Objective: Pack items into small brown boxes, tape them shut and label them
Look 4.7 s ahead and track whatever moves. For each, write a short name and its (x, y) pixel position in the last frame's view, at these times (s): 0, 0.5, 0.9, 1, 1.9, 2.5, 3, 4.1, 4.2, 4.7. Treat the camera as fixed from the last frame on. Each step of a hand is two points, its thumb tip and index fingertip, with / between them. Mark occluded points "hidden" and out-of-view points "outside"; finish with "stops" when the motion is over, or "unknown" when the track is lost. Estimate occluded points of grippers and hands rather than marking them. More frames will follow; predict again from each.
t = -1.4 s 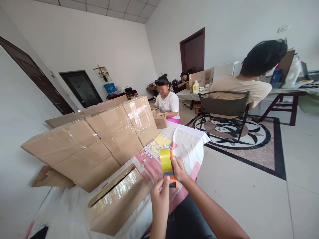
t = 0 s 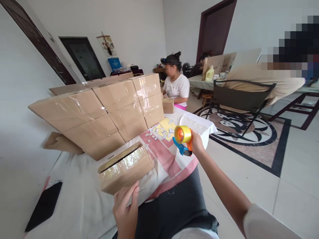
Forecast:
orange and blue tape dispenser with yellow roll: (183, 139) (181, 132) (181, 132) (182, 132) (183, 128) stops
small brown box with glossy taped top: (126, 169) (126, 169) (126, 169) (126, 169) (126, 169) (126, 169) (128, 167) (127, 164) (127, 164) (125, 162)
left hand: (137, 189)/(139, 184) (140, 187)/(138, 179) (144, 191)/(142, 183) (146, 191)/(145, 184) (146, 177)/(148, 173) (121, 187)/(119, 181) (127, 172)/(124, 160) (129, 172)/(129, 162) stops
right hand: (193, 130)/(187, 131) (179, 123)/(181, 125) (177, 126)/(183, 120) (182, 125)/(185, 122) (174, 125)/(180, 118) (130, 160)/(131, 163) (125, 154)/(125, 156) (166, 136)/(165, 135) stops

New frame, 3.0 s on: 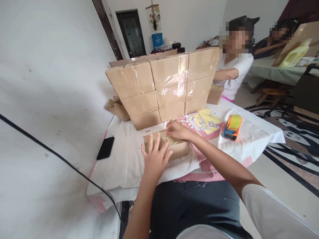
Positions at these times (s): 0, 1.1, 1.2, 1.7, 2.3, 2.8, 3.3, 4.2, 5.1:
small brown box with glossy taped top: (165, 145) (168, 141) (168, 140) (166, 139) (168, 137) stops
small white label sticker: hidden hidden hidden hidden hidden (201, 126) (213, 126) (243, 129) (234, 139)
left hand: (169, 150)/(167, 139) (170, 151)/(170, 142) (169, 151)/(170, 142) (168, 151)/(169, 141) (171, 149)/(172, 141) (211, 140)/(218, 138) (211, 126)/(210, 128) (213, 119)/(208, 120) (222, 120)/(215, 121)
right hand: (167, 134)/(167, 135) (206, 129)/(204, 127) (205, 129)/(203, 128) (205, 127)/(205, 128) (201, 127)/(199, 128) (201, 129)/(199, 129) (216, 124)/(215, 127) (250, 127)/(246, 130) (238, 137)/(234, 136)

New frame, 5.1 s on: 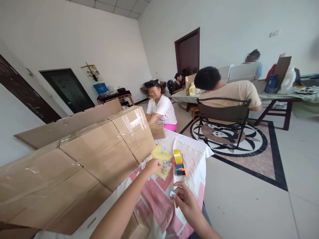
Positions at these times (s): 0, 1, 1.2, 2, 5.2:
small brown box with glossy taped top: (136, 227) outside outside (115, 237) hidden
small white label sticker: (172, 194) (145, 219) (140, 212) (138, 209) hidden
left hand: (165, 163)/(160, 166) outside outside outside outside
right hand: (172, 193)/(173, 187) (143, 221)/(145, 225) (143, 208)/(143, 212) (137, 209)/(138, 210) (109, 192)/(111, 193)

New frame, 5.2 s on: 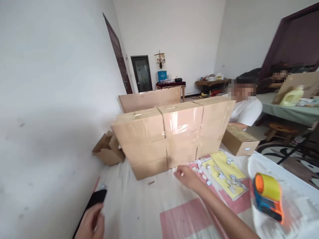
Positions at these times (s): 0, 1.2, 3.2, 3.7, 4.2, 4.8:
small brown box with open flaps: (109, 150) (105, 143) (99, 154) (62, 223) (171, 217) (193, 216)
white plastic packet: hidden hidden (120, 147) (129, 200) (249, 168) (205, 202)
left hand: (105, 211)/(106, 204) (112, 154)/(109, 152) (100, 166)/(104, 161) outside outside (158, 229)/(164, 220)
right hand: (176, 172)/(176, 175) (118, 152)/(121, 142) (117, 159)/(119, 155) (144, 196)/(142, 199) (287, 186)/(278, 182) (222, 194)/(233, 196)

